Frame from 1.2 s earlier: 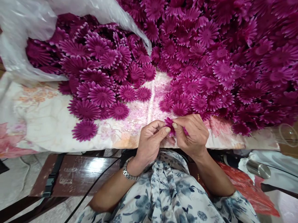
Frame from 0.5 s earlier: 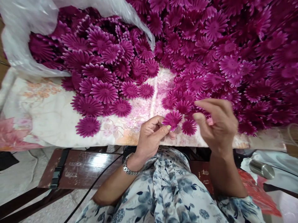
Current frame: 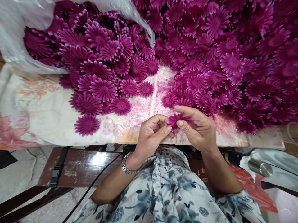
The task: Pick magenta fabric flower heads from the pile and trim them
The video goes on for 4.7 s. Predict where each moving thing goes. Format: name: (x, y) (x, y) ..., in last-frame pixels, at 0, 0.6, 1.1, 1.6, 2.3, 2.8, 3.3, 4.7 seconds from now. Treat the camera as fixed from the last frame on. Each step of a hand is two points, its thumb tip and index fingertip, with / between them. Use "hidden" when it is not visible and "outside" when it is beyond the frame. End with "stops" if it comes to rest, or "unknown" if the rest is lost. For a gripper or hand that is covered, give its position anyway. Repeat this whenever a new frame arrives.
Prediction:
stack of magenta fabric flower heads: (87, 125) (87, 125) (87, 125) (87, 125) (87, 125) (87, 125) (83, 132) hidden
left hand: (174, 127)/(171, 125) (172, 122)/(167, 123) (171, 122)/(171, 122) (172, 124)/(171, 127) (172, 96)/(174, 84) (76, 126)/(74, 117) (85, 132)/(86, 130) (149, 84)/(156, 67)
right hand: (178, 122)/(176, 109) (203, 106)/(213, 87) (175, 123)/(178, 122) (181, 118)/(182, 127) (220, 93)/(244, 75) unknown

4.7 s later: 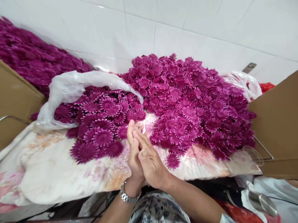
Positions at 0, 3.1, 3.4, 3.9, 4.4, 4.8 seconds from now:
stack of magenta fabric flower heads: hidden hidden hidden (141, 153) (149, 152) (151, 158)
left hand: (137, 134)/(141, 123) (146, 159)/(161, 138) (131, 150)/(152, 135) (138, 141)/(143, 138) (142, 147)/(150, 143) (148, 154)/(153, 146)
right hand: (137, 156)/(132, 130) (140, 174)/(138, 134) (140, 191)/(138, 147) (149, 153)/(144, 138) (151, 157)/(152, 146) (151, 159)/(153, 161)

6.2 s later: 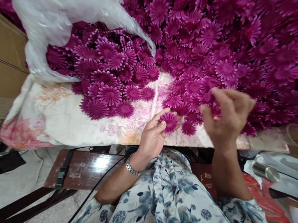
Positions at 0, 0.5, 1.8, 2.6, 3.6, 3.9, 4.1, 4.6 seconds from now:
stack of magenta fabric flower heads: (169, 122) (168, 123) (164, 125) (162, 125) (160, 125) (160, 124) (159, 124) (162, 126)
left hand: (169, 120)/(170, 109) (168, 121)/(169, 110) (163, 123)/(165, 113) (160, 124)/(161, 113) (162, 124)/(165, 118) (159, 122)/(162, 121) (159, 121)/(162, 123) (163, 125)/(166, 121)
right hand: (198, 106)/(205, 93) (196, 103)/(195, 102) (169, 117)/(168, 119) (176, 108)/(176, 106) (164, 121)/(164, 124) (184, 101)/(185, 90) (161, 125)/(162, 124) (181, 103)/(180, 102)

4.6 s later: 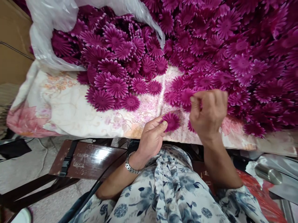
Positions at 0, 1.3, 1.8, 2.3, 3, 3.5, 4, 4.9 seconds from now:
left hand: (172, 121)/(174, 116) (173, 121)/(175, 118) (173, 120)/(176, 120) (171, 120)/(173, 117) (173, 121)/(173, 121) (173, 122)/(175, 123) (174, 121)/(176, 123) (173, 121)/(170, 130)
right hand: (191, 99)/(190, 98) (174, 113)/(174, 118) (171, 121)/(171, 124) (182, 110)/(185, 101) (188, 104)/(191, 93) (175, 114)/(173, 118) (175, 121)/(175, 119) (174, 123)/(173, 120)

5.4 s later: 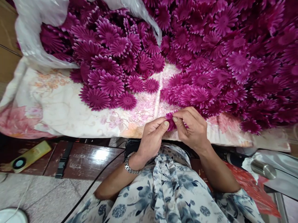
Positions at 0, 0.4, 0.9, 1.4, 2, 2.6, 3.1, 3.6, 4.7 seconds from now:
stack of magenta fabric flower heads: (170, 121) (174, 121) (172, 119) (175, 121) (171, 122) (172, 122) (176, 123) (181, 120) (182, 115)
left hand: (171, 121)/(170, 131) (173, 123)/(173, 129) (176, 120)/(174, 123) (174, 124)/(177, 128) (174, 119)/(173, 120) (174, 117)/(169, 125) (178, 114)/(169, 130) (180, 119)/(178, 120) (182, 116)/(181, 119)
right hand: (176, 118)/(173, 120) (184, 115)/(181, 117) (181, 118)/(181, 114) (180, 118)/(178, 120) (181, 123)/(175, 116) (178, 125)/(176, 116) (175, 126)/(176, 116) (185, 122)/(185, 114) (184, 116)/(184, 120)

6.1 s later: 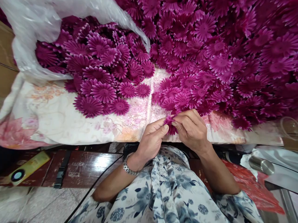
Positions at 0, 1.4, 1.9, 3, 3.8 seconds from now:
stack of magenta fabric flower heads: (170, 125) (166, 120) (166, 121) (183, 116) (170, 121)
left hand: (174, 125)/(177, 123) (168, 120)/(166, 127) (164, 120)/(163, 130) (163, 119)/(169, 114) (168, 122)/(163, 125)
right hand: (173, 122)/(173, 124) (172, 122)/(173, 118) (189, 110)/(189, 112) (194, 108)/(194, 111) (176, 120)/(179, 114)

